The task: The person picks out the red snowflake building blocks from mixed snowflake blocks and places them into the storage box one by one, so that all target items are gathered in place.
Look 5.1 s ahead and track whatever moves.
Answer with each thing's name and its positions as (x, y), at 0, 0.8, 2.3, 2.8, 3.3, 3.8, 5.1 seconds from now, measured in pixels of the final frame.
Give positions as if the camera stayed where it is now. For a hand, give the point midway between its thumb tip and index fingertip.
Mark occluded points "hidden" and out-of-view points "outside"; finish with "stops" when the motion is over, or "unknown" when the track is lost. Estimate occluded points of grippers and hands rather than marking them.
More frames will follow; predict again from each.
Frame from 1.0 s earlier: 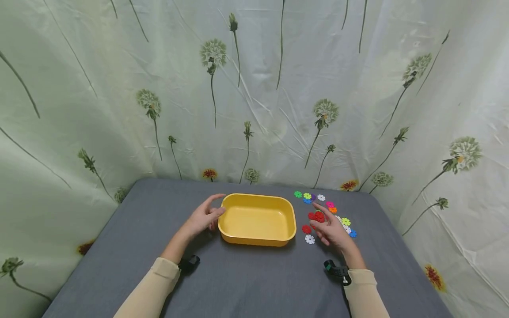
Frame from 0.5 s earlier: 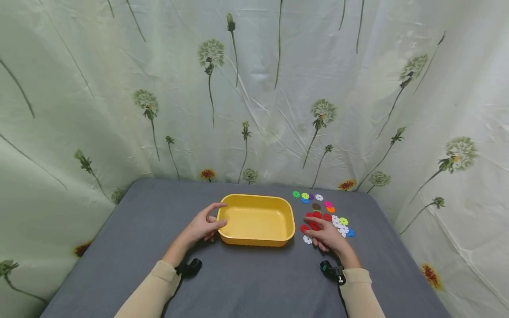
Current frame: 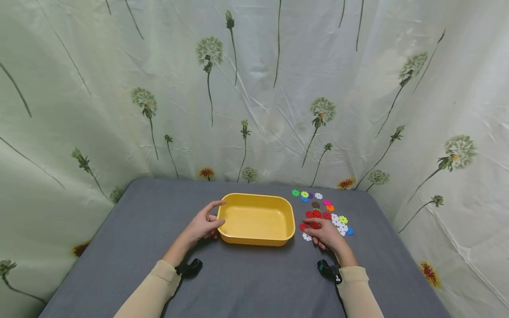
yellow storage box: (256, 219) (257, 220) (266, 225) stops
red snowflake block: (304, 227) (307, 227) (270, 204) (246, 210) (241, 215) (239, 218) (240, 221)
left hand: (223, 213) (224, 214) (232, 218) stops
right hand: (302, 227) (306, 231) (268, 203) (242, 211) (239, 219) (238, 219) (288, 191)

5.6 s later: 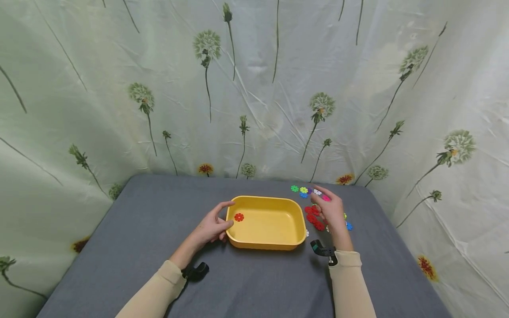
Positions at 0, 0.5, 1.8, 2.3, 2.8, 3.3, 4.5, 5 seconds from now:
red snowflake block: (316, 209) (316, 209) (320, 207) (316, 196) (293, 193) (261, 196) (249, 213) (248, 216)
right hand: (312, 191) (318, 199) (317, 207) (312, 196) (289, 194) (256, 198) (244, 216) (244, 219)

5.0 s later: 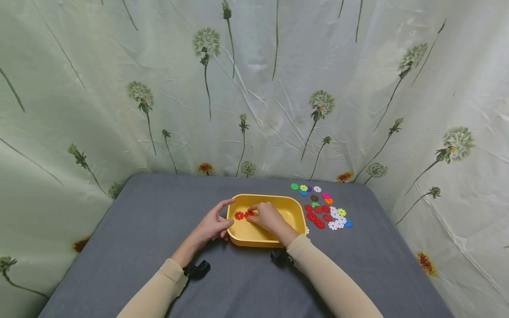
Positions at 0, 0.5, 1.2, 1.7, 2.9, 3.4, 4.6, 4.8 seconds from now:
red snowflake block: (325, 208) (325, 208) (325, 208) (325, 208) (325, 208) (326, 209) (326, 201) (325, 197)
right hand: (244, 217) (244, 217) (255, 202) (290, 189) (329, 204) (324, 209) (325, 205) (324, 199)

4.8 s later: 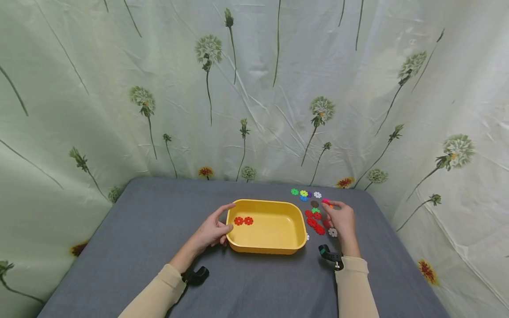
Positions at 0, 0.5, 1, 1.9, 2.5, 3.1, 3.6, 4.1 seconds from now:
red snowflake block: (325, 202) (309, 192) (287, 191) (261, 201) (259, 211) (259, 217) (259, 220) (258, 221)
right hand: (324, 204) (306, 193) (283, 193) (258, 203) (254, 214) (255, 219) (254, 223) (253, 223)

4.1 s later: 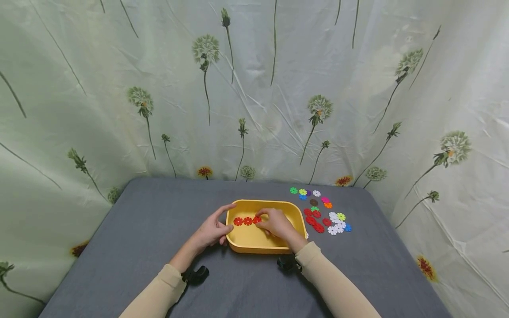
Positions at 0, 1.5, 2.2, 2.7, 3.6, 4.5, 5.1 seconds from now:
red snowflake block: (317, 215) (317, 215) (317, 215) (316, 214) (317, 213) (310, 201) (293, 200)
right hand: (253, 222) (313, 194) (317, 211) (316, 214) (316, 218) (309, 202) (291, 202)

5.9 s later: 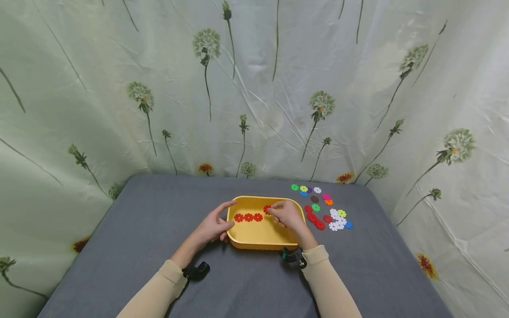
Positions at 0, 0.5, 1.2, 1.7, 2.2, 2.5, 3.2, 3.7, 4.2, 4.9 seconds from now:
red snowflake block: (328, 218) (328, 218) (328, 218) (328, 218) (328, 218) (328, 218) (328, 218) (328, 218) (328, 218) (316, 207)
right hand: (266, 214) (266, 220) (266, 219) (268, 211) (286, 198) (306, 196) (325, 211) (324, 219) (326, 221) (318, 206)

